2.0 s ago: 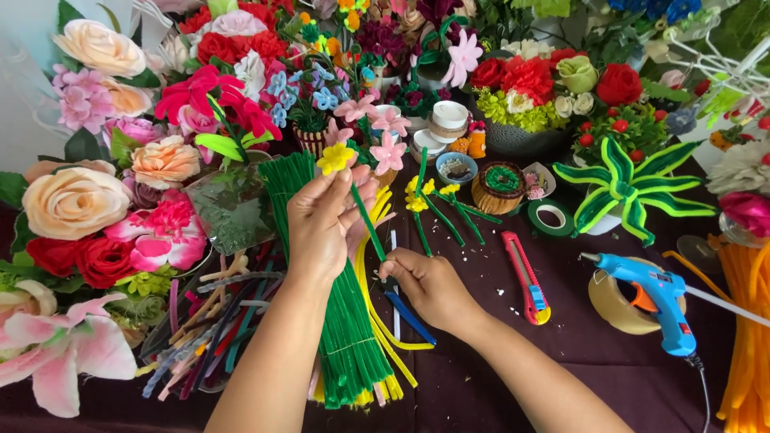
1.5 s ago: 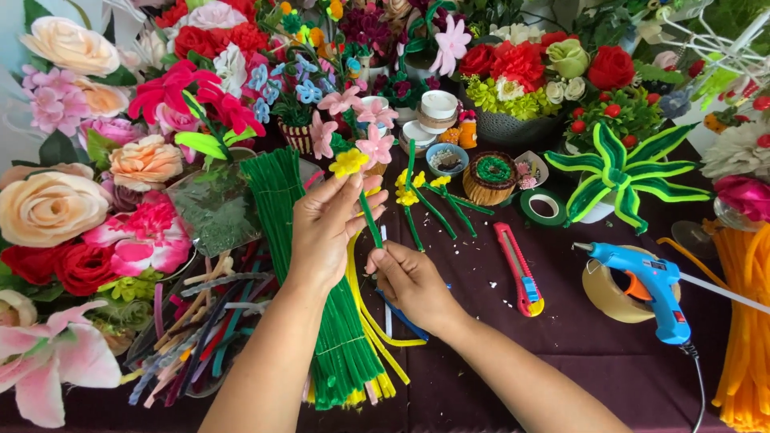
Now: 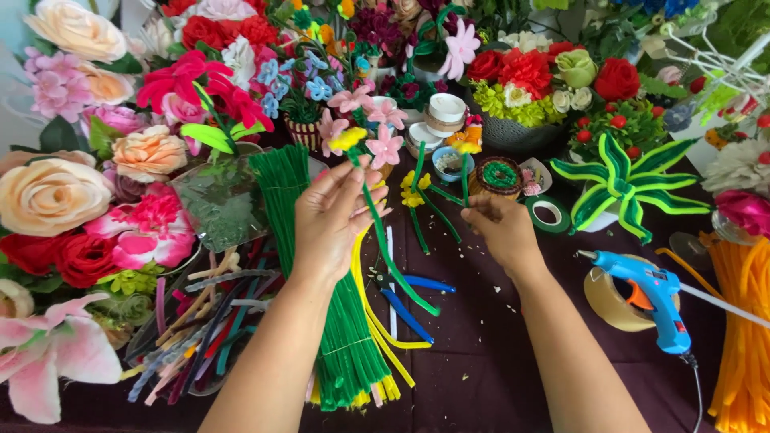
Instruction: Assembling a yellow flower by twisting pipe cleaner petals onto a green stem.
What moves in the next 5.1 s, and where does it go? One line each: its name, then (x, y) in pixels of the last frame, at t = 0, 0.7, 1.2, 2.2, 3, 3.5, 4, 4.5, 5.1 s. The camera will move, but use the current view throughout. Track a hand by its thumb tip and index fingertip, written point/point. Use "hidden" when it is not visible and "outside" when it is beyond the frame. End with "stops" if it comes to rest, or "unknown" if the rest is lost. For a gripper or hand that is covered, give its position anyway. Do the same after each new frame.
yellow pipe cleaner flower with green stem: (360, 176) (387, 189) (397, 190) (365, 180) (387, 190) (394, 187) (394, 189) (382, 183) (379, 181)
yellow pipe cleaner flower with short green stem: (464, 166) (408, 185) (417, 181) (506, 141) (404, 175) (414, 174) (413, 175) (410, 171) (403, 179)
left hand: (363, 175)/(366, 158) (391, 186)/(393, 170) (409, 198)/(407, 173) (382, 184)/(380, 160) (398, 198)/(397, 173) (404, 194)/(404, 171) (412, 200)/(407, 173) (397, 191)/(388, 164) (394, 189)/(384, 163)
right hand: (465, 213)/(468, 203) (401, 238)/(403, 233) (402, 234)/(401, 239) (470, 193)/(465, 190) (408, 232)/(405, 226) (402, 230)/(399, 228) (403, 235)/(398, 231) (416, 230)/(411, 224) (404, 239)/(399, 233)

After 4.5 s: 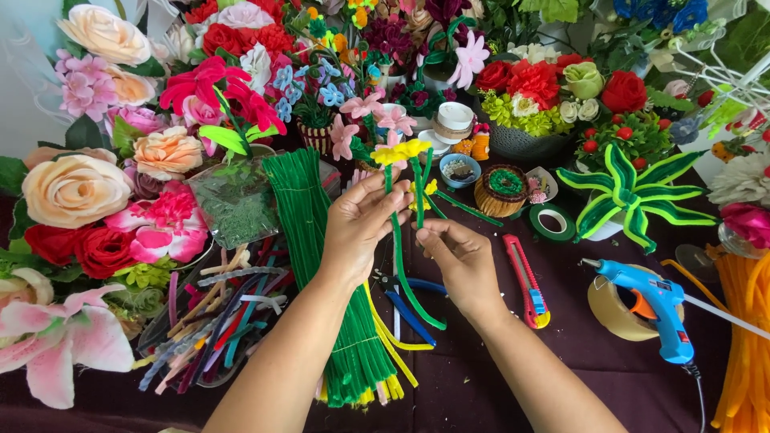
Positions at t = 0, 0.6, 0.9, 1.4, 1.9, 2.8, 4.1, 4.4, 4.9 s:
yellow pipe cleaner flower with green stem: (390, 188) (387, 185) (397, 187) (384, 186) (387, 189) (389, 191) (411, 178) (414, 181) (346, 155)
yellow pipe cleaner flower with short green stem: (417, 176) (410, 184) (414, 181) (397, 173) (401, 179) (404, 180) hidden hidden (393, 225)
left hand: (404, 196)/(396, 169) (401, 193)/(392, 168) (413, 204)/(400, 170) (405, 196)/(392, 165) (407, 200)/(391, 170) (410, 201)/(395, 171) (420, 221)/(424, 201) (419, 222)/(423, 202) (387, 190)/(383, 182)
right hand: (422, 234)/(417, 228) (410, 243)/(405, 237) (411, 242)/(406, 239) (419, 236)/(412, 232) (400, 246)/(404, 242) (410, 246)/(406, 240) (421, 231)/(419, 235) (425, 230)/(421, 234) (404, 338)/(416, 275)

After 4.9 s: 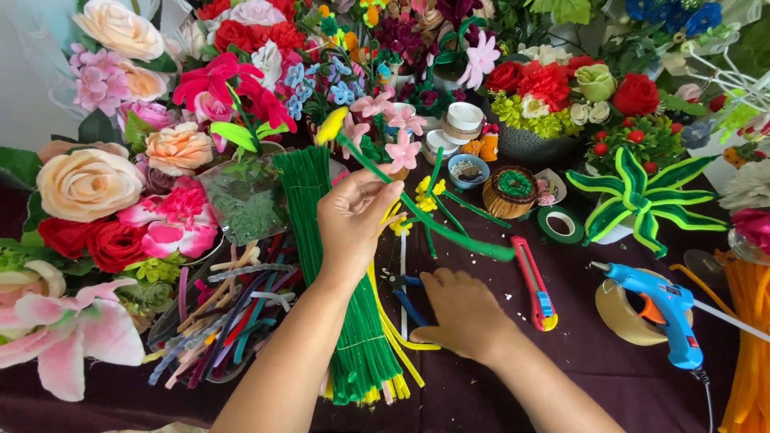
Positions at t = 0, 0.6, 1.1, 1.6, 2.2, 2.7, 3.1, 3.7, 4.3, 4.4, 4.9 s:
yellow pipe cleaner flower with green stem: (357, 153) (330, 185) (346, 203) (354, 205) (322, 189) (420, 216) (446, 228) (442, 219) (457, 270) stops
blue-handled cutting pliers: (408, 296) (423, 241) (425, 236) (423, 233) (441, 228) (430, 299) stops
left hand: (398, 189)/(394, 181) (387, 180)/(378, 177) (407, 191)/(397, 190) (413, 193)/(401, 192) (389, 180)/(380, 177) (418, 219)/(419, 219) (430, 241)/(430, 236) (447, 221)/(453, 221) (451, 269)/(445, 283) stops
right hand: (410, 336)/(422, 275) (419, 258)/(407, 236) (426, 250)/(411, 231) (429, 241)/(407, 241) (437, 240)/(427, 231) (440, 261)/(439, 253) (442, 237)/(447, 233) (439, 245)/(440, 249) (452, 286)/(448, 268) (454, 286)/(451, 272) (448, 307)/(440, 264)

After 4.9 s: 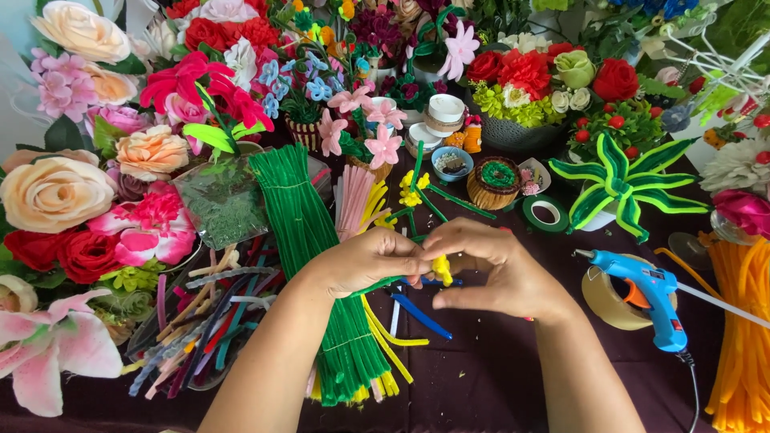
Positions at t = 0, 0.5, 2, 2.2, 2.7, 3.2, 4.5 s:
yellow pipe cleaner flower with green stem: (436, 269) (440, 277) (442, 233) (441, 241) (441, 253) (438, 246) (426, 218)
left hand: (433, 269)/(424, 282) (430, 272)/(423, 283) (432, 236)/(436, 225) (436, 245)/(437, 235) (433, 254)/(430, 251) (427, 241)/(429, 246) (423, 224)/(424, 216)
right hand: (431, 303)/(421, 260) (432, 289)/(429, 276) (457, 226)/(451, 215) (456, 231)/(450, 223) (450, 241)/(443, 243) (449, 230)/(441, 237) (440, 221)/(434, 222)

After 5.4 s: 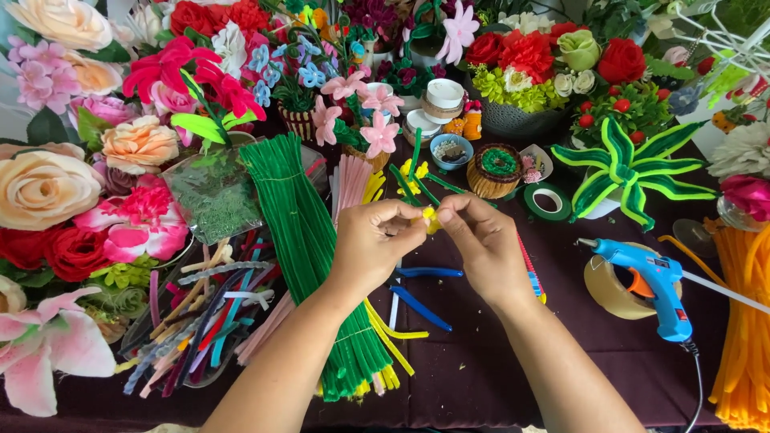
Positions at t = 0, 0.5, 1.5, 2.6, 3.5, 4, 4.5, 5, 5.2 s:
yellow pipe cleaner flower with green stem: (428, 218) (425, 212) (424, 209) (422, 205) (426, 209) (401, 185) (401, 189) (393, 223) (403, 246)
white pipe cleaner: (397, 277) (397, 277) (397, 277) (397, 277) (397, 277) (397, 277) (397, 269) (479, 196) (442, 223)
left hand: (428, 224)/(427, 214) (427, 218)/(425, 188) (424, 214)/(425, 200) (419, 211)/(422, 197) (425, 215)/(426, 200) (396, 190)/(399, 176) (398, 200)/(397, 185) (395, 233)/(401, 223) (408, 245)/(413, 236)
right hand: (444, 211)/(435, 214) (434, 215)/(437, 219) (435, 213)/(436, 220) (427, 223)/(432, 222) (434, 214)/(429, 218) (422, 222)/(410, 216) (428, 220)/(426, 222) (562, 168)/(552, 169) (518, 181)/(511, 192)

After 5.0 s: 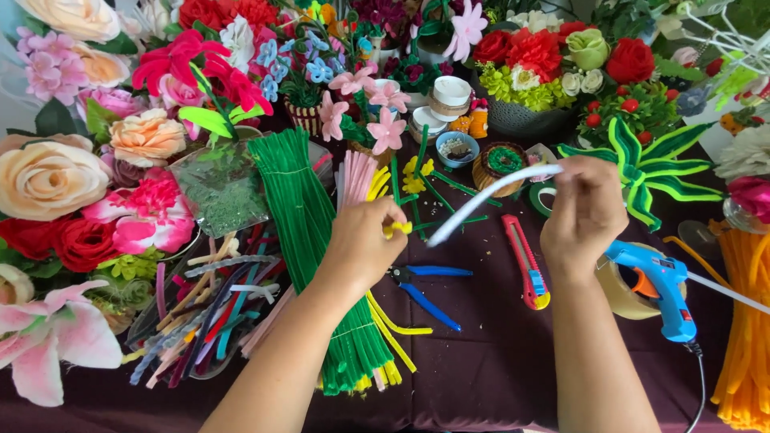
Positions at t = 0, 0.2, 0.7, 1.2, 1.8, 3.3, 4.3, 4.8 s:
yellow pipe cleaner flower with green stem: (397, 220) (407, 243) (415, 254) stops
white pipe cleaner: (484, 194) (446, 220) (433, 203) (433, 219) (430, 212) (435, 204) (435, 209) (435, 210)
left hand: (399, 230)/(404, 220) (411, 242)/(417, 233) (424, 217)/(429, 210) (426, 231)/(431, 226) (428, 225)/(430, 218) (424, 214)/(431, 214) (424, 218)/(429, 220) (425, 219)/(438, 218)
right hand: (568, 167)/(557, 169) (522, 180)/(516, 191) (495, 186)/(483, 191) (465, 199)/(460, 204) (451, 198)/(451, 200) (467, 192)/(464, 186) (453, 202)/(457, 198) (445, 207)/(440, 205)

